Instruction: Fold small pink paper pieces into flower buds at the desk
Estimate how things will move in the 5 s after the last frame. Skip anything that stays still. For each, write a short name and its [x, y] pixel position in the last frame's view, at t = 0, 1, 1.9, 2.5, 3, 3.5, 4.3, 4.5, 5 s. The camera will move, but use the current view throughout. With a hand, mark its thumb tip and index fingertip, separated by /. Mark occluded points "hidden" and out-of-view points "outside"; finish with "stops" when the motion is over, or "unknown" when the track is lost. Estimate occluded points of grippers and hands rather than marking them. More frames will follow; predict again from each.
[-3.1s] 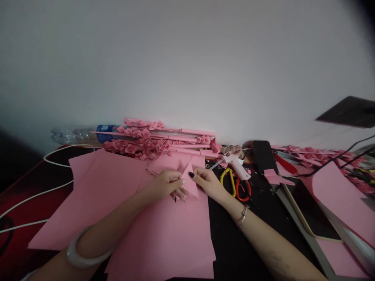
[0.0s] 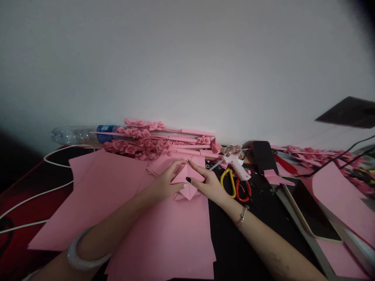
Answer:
small folded pink paper piece: [188, 179] [186, 174] [184, 171] [185, 171] [184, 172] [189, 176] [188, 176] [188, 175] [186, 169]
left hand: [187, 183]/[188, 161] [187, 178]/[190, 169] [184, 175]/[188, 170] [185, 174]/[189, 170] [185, 177]/[188, 170] [187, 182]/[191, 180] [189, 181]/[179, 184] [187, 179]/[178, 183] [185, 173]/[182, 175]
right hand: [189, 178]/[186, 161] [197, 175]/[188, 169] [196, 180]/[183, 165] [195, 180]/[182, 166] [194, 181]/[181, 167] [194, 173]/[195, 178] [193, 173]/[198, 182] [193, 173]/[201, 183] [194, 172]/[202, 183]

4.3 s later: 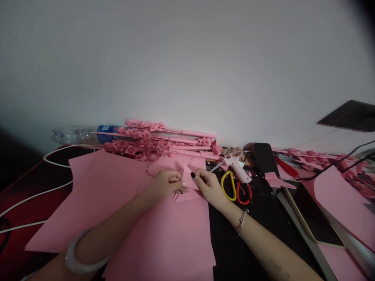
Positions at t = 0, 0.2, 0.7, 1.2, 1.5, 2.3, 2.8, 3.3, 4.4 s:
small folded pink paper piece: [189, 178] [188, 177] [187, 171] [188, 175] [189, 182] [191, 187] [192, 186] [186, 173] [186, 177]
left hand: [189, 183]/[179, 186] [188, 181]/[178, 185] [185, 175]/[183, 177] [182, 175]/[184, 175] [184, 181]/[186, 181] [185, 186]/[189, 186] [185, 187]/[187, 187] [183, 173]/[183, 167] [182, 177]/[184, 178]
right hand: [193, 175]/[199, 184] [194, 175]/[201, 186] [195, 174]/[202, 186] [193, 177]/[195, 180] [194, 174]/[201, 184] [196, 173]/[200, 182] [203, 168]/[203, 181] [188, 184]/[189, 164] [192, 176]/[192, 176]

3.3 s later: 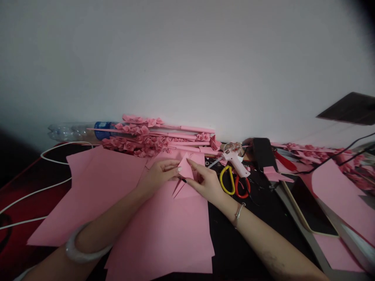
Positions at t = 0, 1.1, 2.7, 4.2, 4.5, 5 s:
small folded pink paper piece: [185, 168] [184, 173] [180, 170] [183, 182] [184, 176] [192, 176]
left hand: [182, 169]/[182, 163] [181, 172]/[183, 174] unknown
right hand: [186, 179]/[188, 159] [191, 171]/[191, 171] [192, 177]/[182, 164] [190, 176]/[194, 183] [194, 168]/[199, 177] [200, 164]/[206, 174]

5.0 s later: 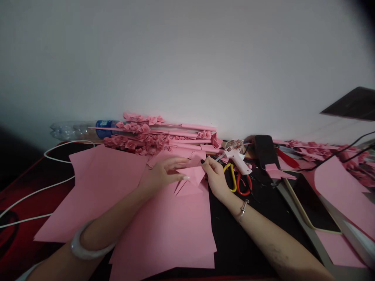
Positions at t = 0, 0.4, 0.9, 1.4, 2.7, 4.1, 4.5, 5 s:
small folded pink paper piece: [194, 173] [195, 173] [183, 168] [186, 169] stops
right hand: [202, 161]/[208, 171] [200, 162]/[203, 171] [192, 169]/[195, 173] [194, 168]/[193, 168] [192, 170]/[190, 165] stops

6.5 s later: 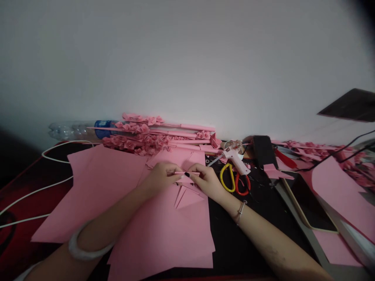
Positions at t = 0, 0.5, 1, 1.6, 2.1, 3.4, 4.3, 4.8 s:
small folded pink paper piece: [185, 178] [185, 178] [189, 171] [184, 175] [183, 174] [188, 167] [188, 165] [188, 163]
left hand: [182, 175]/[183, 178] [184, 176]/[183, 180] [182, 171]/[181, 174] [183, 170]/[179, 177] [180, 168]/[164, 176] [186, 174]/[185, 159] stops
right hand: [189, 173]/[188, 176] [191, 172]/[196, 180] [202, 161]/[203, 170] [190, 173]/[193, 180] [191, 170]/[196, 178] [191, 171]/[191, 171] [192, 167]/[191, 171] [192, 168]/[190, 170]

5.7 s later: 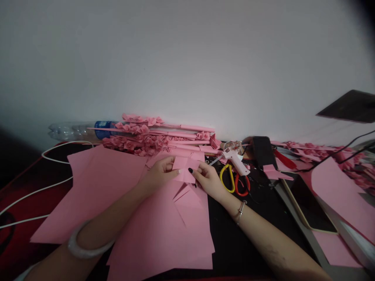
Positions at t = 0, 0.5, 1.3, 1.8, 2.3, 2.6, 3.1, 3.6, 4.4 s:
left hand: [184, 171]/[187, 163] [183, 170]/[184, 164] [184, 172]/[182, 167] [182, 170]/[183, 168] [182, 169]/[184, 167] [182, 168]/[184, 167] [182, 168]/[184, 167] [182, 167]/[183, 166] [181, 175]/[182, 177]

